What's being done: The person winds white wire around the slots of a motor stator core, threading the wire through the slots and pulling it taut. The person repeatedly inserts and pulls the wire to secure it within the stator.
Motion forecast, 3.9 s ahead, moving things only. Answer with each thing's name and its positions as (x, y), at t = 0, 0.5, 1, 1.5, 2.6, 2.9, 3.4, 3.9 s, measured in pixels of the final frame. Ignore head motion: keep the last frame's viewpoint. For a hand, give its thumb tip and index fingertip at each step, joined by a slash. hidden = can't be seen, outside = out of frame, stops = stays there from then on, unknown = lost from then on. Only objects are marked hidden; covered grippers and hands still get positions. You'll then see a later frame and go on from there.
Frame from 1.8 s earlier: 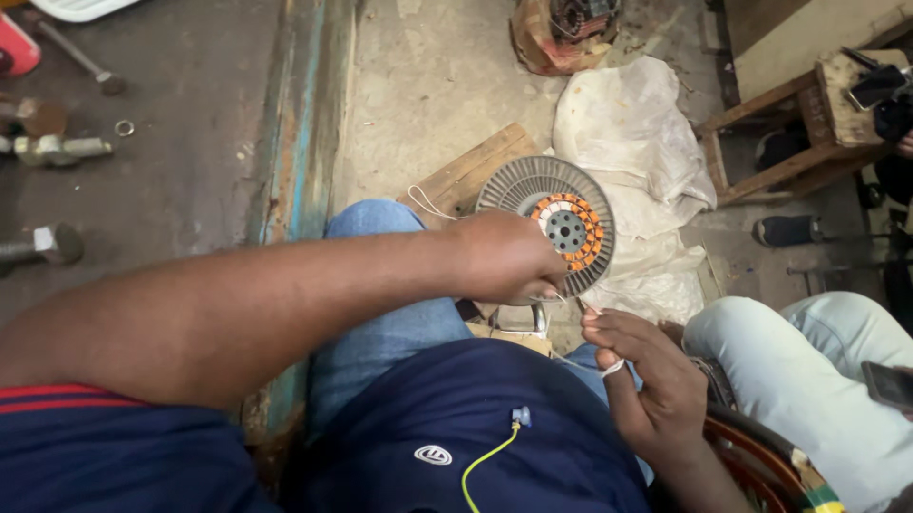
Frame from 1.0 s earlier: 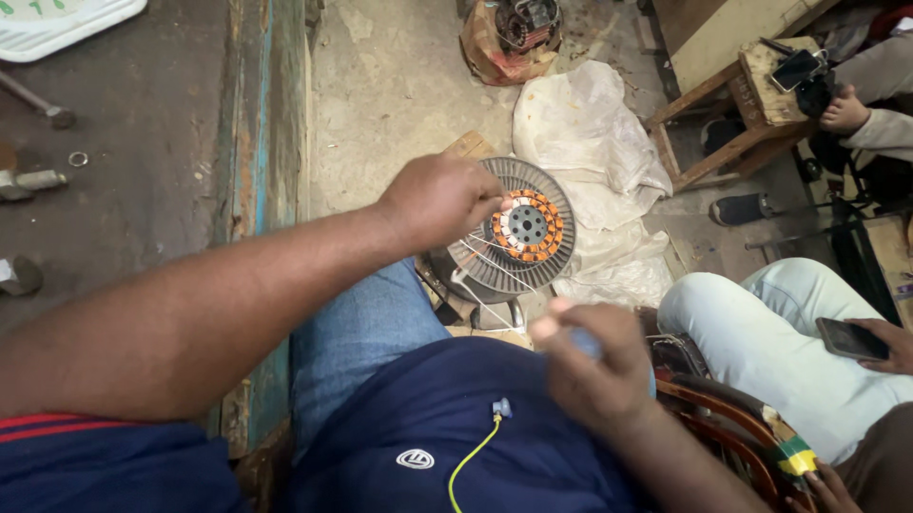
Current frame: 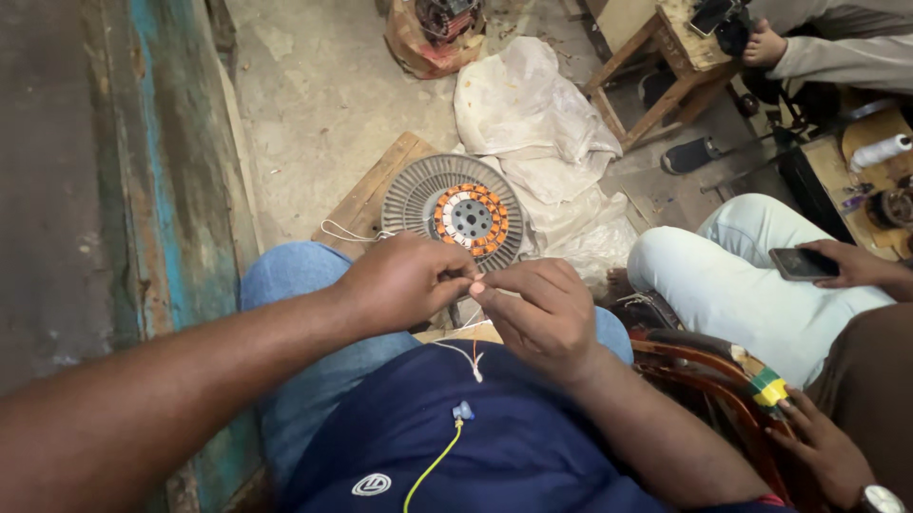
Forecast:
white winding wire: (465, 339) (459, 318) (474, 280) (495, 274) (509, 279) (508, 274) (486, 271) (483, 273)
left hand: (471, 287)/(471, 279) (466, 276)/(462, 269) (458, 263)/(449, 253) (467, 268)/(455, 261) (461, 237)/(454, 234) (470, 241)/(462, 239) (469, 245)/(461, 243) (470, 244)/(458, 246)
right hand: (483, 297)/(476, 288) (486, 322)/(477, 307) (494, 319)/(488, 309) (509, 329)/(511, 317) (602, 304)/(609, 299) (580, 274)/(583, 264) (532, 232)/(530, 226) (525, 242)/(521, 236)

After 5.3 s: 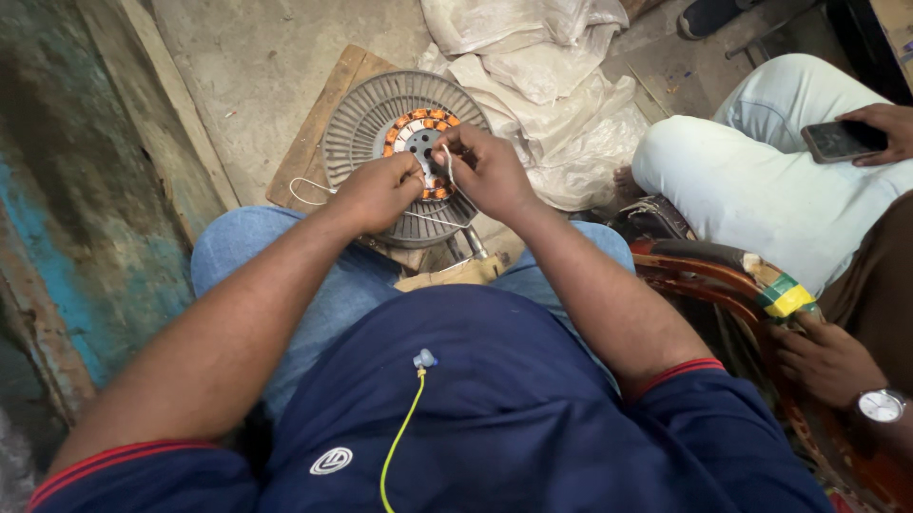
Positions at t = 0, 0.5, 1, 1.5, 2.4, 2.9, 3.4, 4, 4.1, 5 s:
white winding wire: (442, 219) (440, 220) (438, 221) (434, 221) (431, 221) (432, 217) (429, 204) (431, 208) (432, 205) (432, 219)
right hand: (437, 156)/(441, 149) (445, 167)/(446, 159) (437, 157)/(441, 148) (438, 159)/(439, 151) (434, 175)/(433, 161) (432, 175)/(434, 159) (422, 218)/(437, 187) (433, 208)/(431, 198) (435, 208)/(433, 200) (476, 243)/(474, 240)

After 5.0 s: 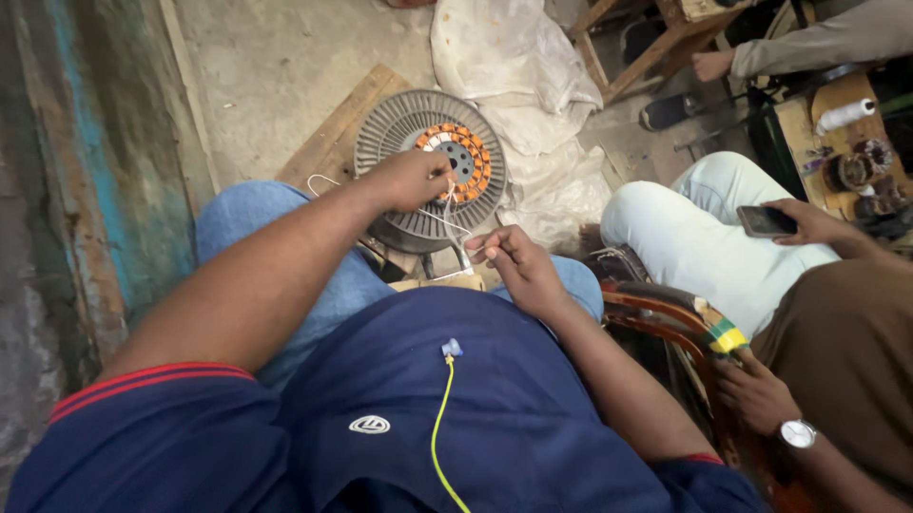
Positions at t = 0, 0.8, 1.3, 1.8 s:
white winding wire: (449, 225) (506, 248) (600, 322) (583, 331)
right hand: (491, 251)/(489, 249) (699, 386)/(694, 385) (786, 486)/(779, 471) (734, 463)/(729, 441)

